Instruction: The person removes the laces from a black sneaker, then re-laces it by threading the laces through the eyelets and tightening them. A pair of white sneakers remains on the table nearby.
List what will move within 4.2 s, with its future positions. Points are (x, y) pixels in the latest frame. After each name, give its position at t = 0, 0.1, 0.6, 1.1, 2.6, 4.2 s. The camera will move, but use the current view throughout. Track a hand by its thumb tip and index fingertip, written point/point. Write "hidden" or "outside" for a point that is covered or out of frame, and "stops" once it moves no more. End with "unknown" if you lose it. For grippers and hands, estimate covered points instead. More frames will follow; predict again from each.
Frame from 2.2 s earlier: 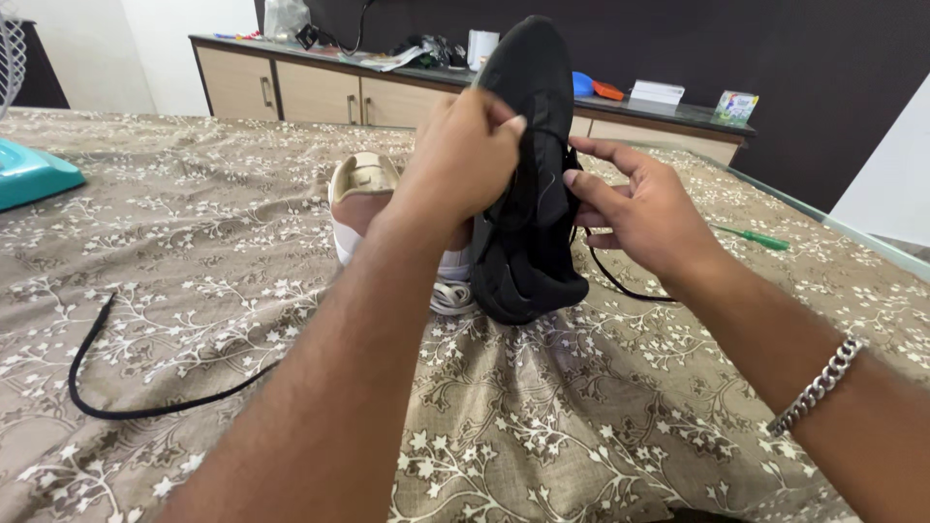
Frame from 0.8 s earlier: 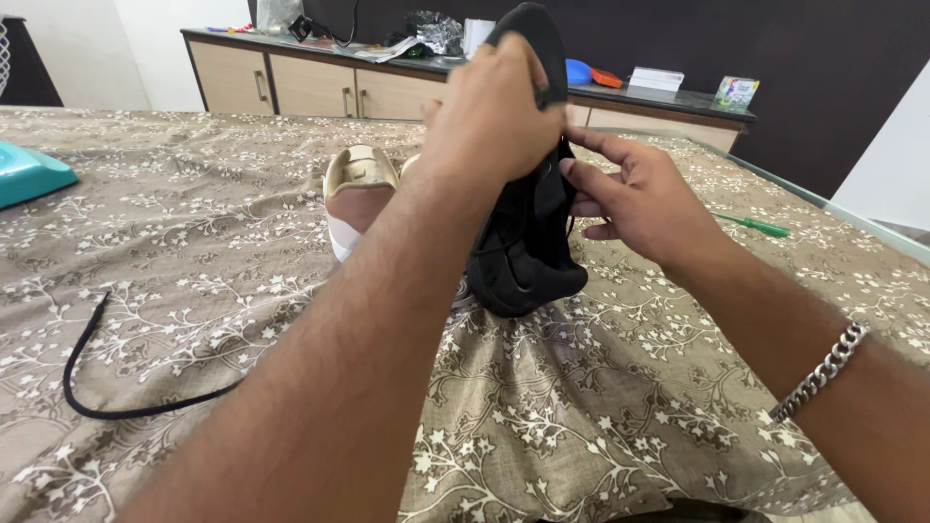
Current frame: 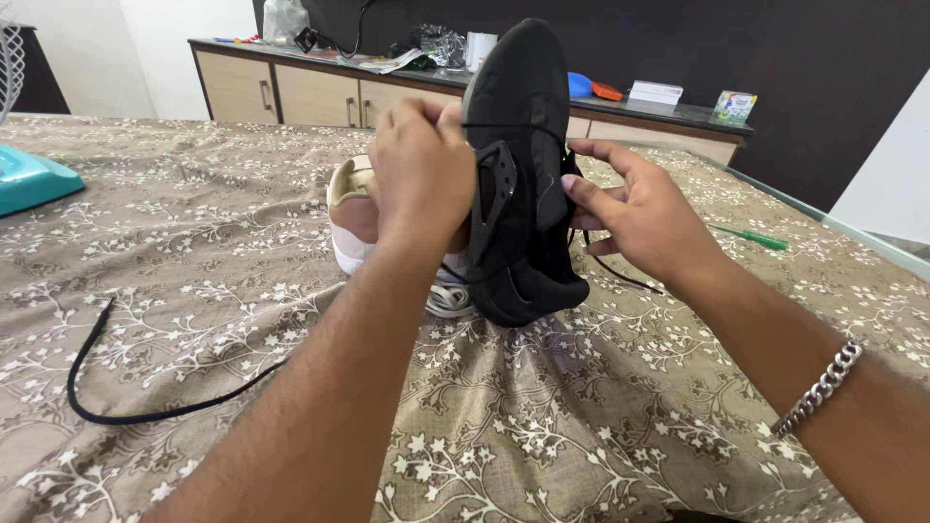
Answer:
black sneaker: (523, 182) (526, 183) (531, 199) (527, 180) (533, 192) (508, 178)
black shoelace: (240, 389) (231, 393) (180, 412) (275, 371) (241, 394) (269, 373)
left hand: (459, 103)/(435, 113) (492, 101)/(455, 95) (557, 136)/(540, 140) (430, 83)/(418, 98) (531, 123)/(514, 133) (443, 160)/(445, 167)
right hand: (569, 180)/(569, 149) (567, 181)/(567, 150) (563, 180)/(562, 148) (567, 180)/(564, 146) (565, 187)/(563, 152) (502, 189)/(495, 147)

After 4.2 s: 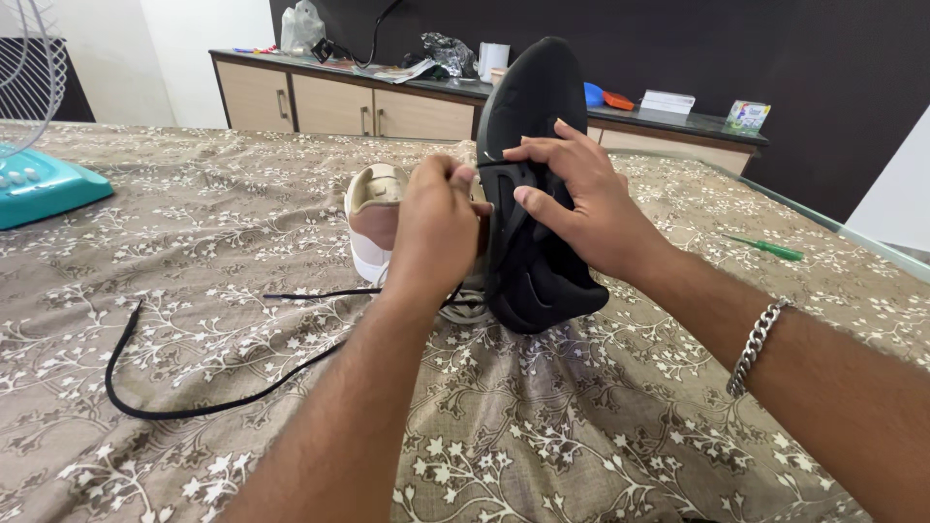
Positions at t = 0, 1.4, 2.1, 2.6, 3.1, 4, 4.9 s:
black shoelace: (291, 373) hidden (268, 328) (263, 327) (272, 323) (278, 319) (312, 315)

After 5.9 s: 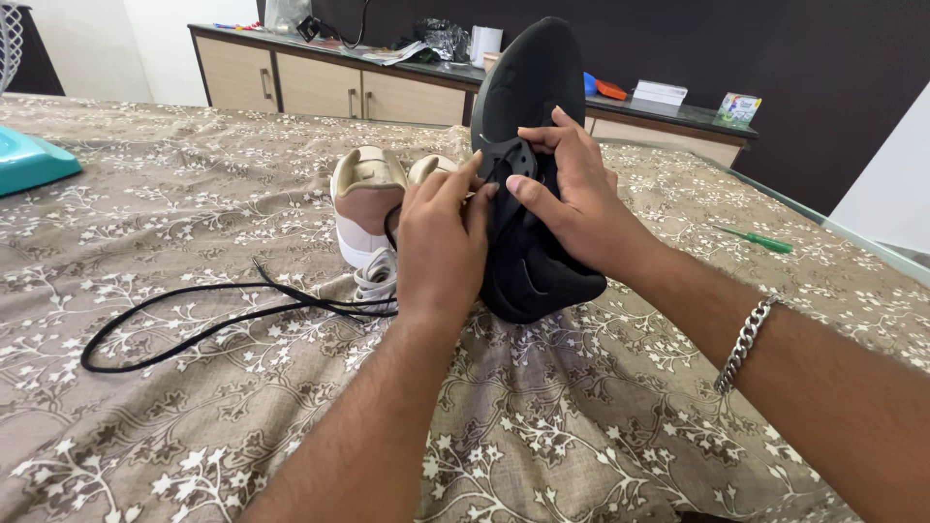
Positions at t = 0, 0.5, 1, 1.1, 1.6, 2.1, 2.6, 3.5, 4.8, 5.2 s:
black shoelace: (305, 302) (310, 295) (309, 295) (314, 294) (319, 295) (320, 299) (328, 298) (331, 297) (332, 297) (338, 300)
left hand: (486, 187)/(478, 154) (421, 169)/(421, 169) (498, 185)/(491, 144) (495, 185)/(492, 151) (444, 175)/(432, 170) (484, 179)/(478, 165) (438, 176)/(417, 151) (463, 184)/(456, 182) (404, 164)/(424, 148) (458, 163)/(455, 171)

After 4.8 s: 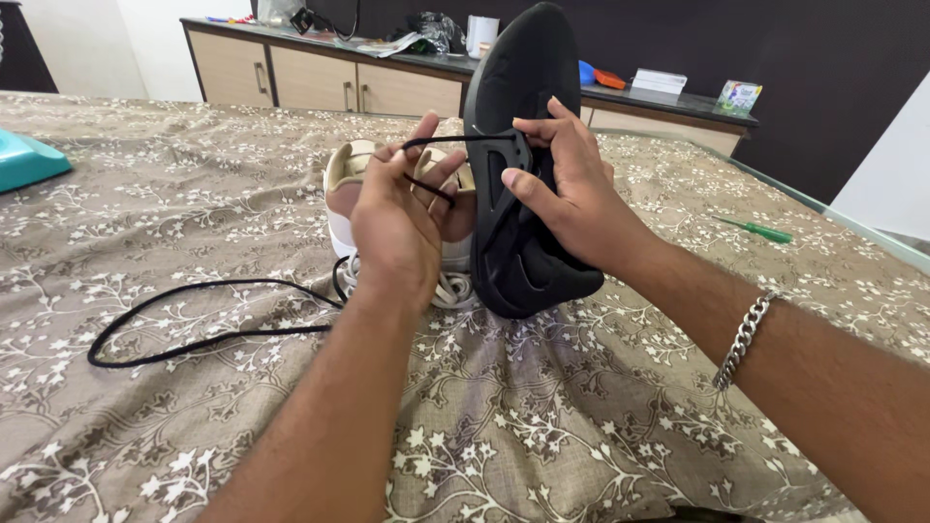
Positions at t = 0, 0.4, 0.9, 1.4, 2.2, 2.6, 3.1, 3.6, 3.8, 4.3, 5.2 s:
black sneaker: (519, 158) (517, 158) (517, 158) (519, 157) (517, 156) (518, 158) (530, 157) (530, 157) (530, 157) (519, 145) (540, 121)
black shoelace: (320, 296) (326, 300) (325, 300) (326, 298) (324, 296) (320, 296) (389, 282) (343, 305) (341, 311) (291, 316) (291, 316)
left hand: (393, 157)/(414, 140) (449, 155)/(446, 164) (464, 162)/(457, 165) (457, 163)/(434, 135) (406, 157)/(413, 160) (352, 160)/(357, 161) (481, 136)/(476, 142) (448, 142)/(400, 178) (423, 214)/(397, 202) (538, 312)/(547, 209) (579, 222)/(547, 170)
right hand: (511, 176)/(521, 126) (510, 176)/(518, 126) (510, 175)/(519, 125) (510, 177)/(520, 128) (507, 177)/(518, 127) (507, 179)/(518, 128) (503, 159)/(514, 79) (592, 225)/(561, 252) (608, 190)/(596, 195) (563, 235)/(569, 151) (677, 205)/(717, 142)

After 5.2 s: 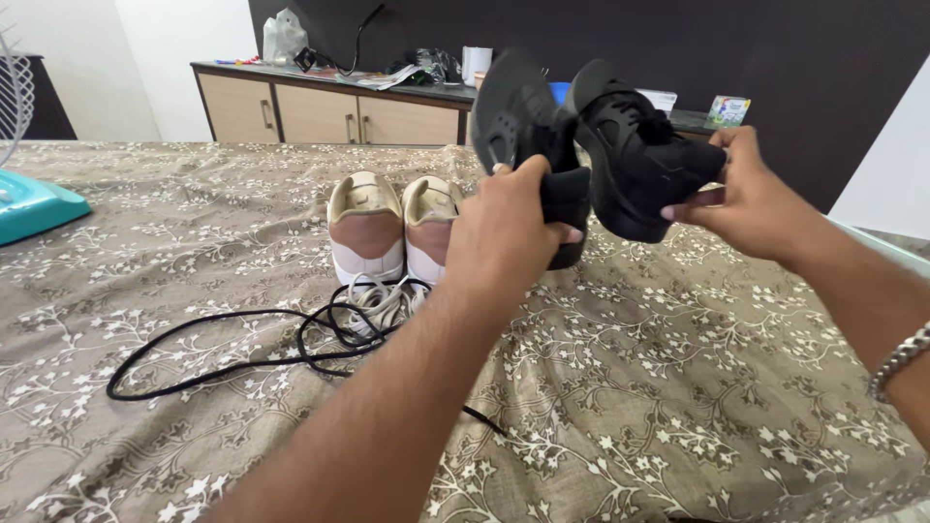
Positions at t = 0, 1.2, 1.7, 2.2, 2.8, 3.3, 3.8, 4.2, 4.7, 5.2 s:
black sneaker: (526, 145) (523, 208) stops
black sneaker: (636, 153) (599, 214) stops
black shoelace: (302, 334) (302, 334) (253, 348) (265, 355) (326, 328) (345, 326) (348, 326) (341, 326) (408, 159) (365, 327)
left hand: (573, 236)/(541, 187) (511, 354)/(509, 329) (464, 382)/(465, 377) (529, 278)/(522, 245) (555, 240)/(534, 224) (597, 309)/(591, 283) (558, 241)/(534, 236) (541, 244)/(513, 251) (245, 115)/(222, 106) (265, 121)/(232, 74)
right hand: (671, 214)/(707, 151) (633, 207)/(671, 169) (512, 318)/(503, 309) (583, 263)/(557, 253) (624, 191)/(606, 226) (624, 219)/(603, 211) (574, 253)/(564, 293) (680, 192)/(670, 227) (645, 214)/(659, 215) (628, 219)/(632, 230)

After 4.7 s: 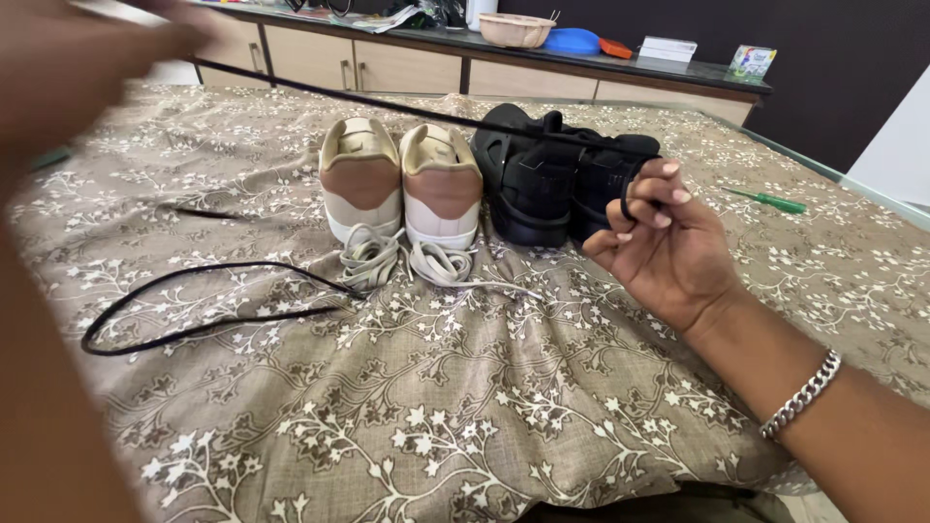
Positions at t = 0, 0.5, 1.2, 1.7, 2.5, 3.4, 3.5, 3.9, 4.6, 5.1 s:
black shoelace: (392, 106) (349, 293) (313, 275) (292, 268) (295, 263) (324, 257) (325, 257) (332, 257) (360, 252) (379, 233)
left hand: (199, 49)/(176, 40) (223, 56)/outside (600, 253)/(581, 240) (567, 194)/(551, 181) (587, 225)/(572, 218) (596, 232)/(583, 224) (586, 215)/(572, 210) (559, 210)/(542, 221) (574, 197)/(552, 194) (570, 212)/(563, 200)
right hand: (654, 171)/(670, 173) (634, 178)/(639, 189) (631, 177)/(604, 169) (587, 224)/(570, 245) (587, 221)/(558, 233) (611, 192)/(587, 193) (589, 215)/(566, 221) (619, 185)/(582, 198) (601, 211)/(569, 238) (613, 183)/(581, 181)

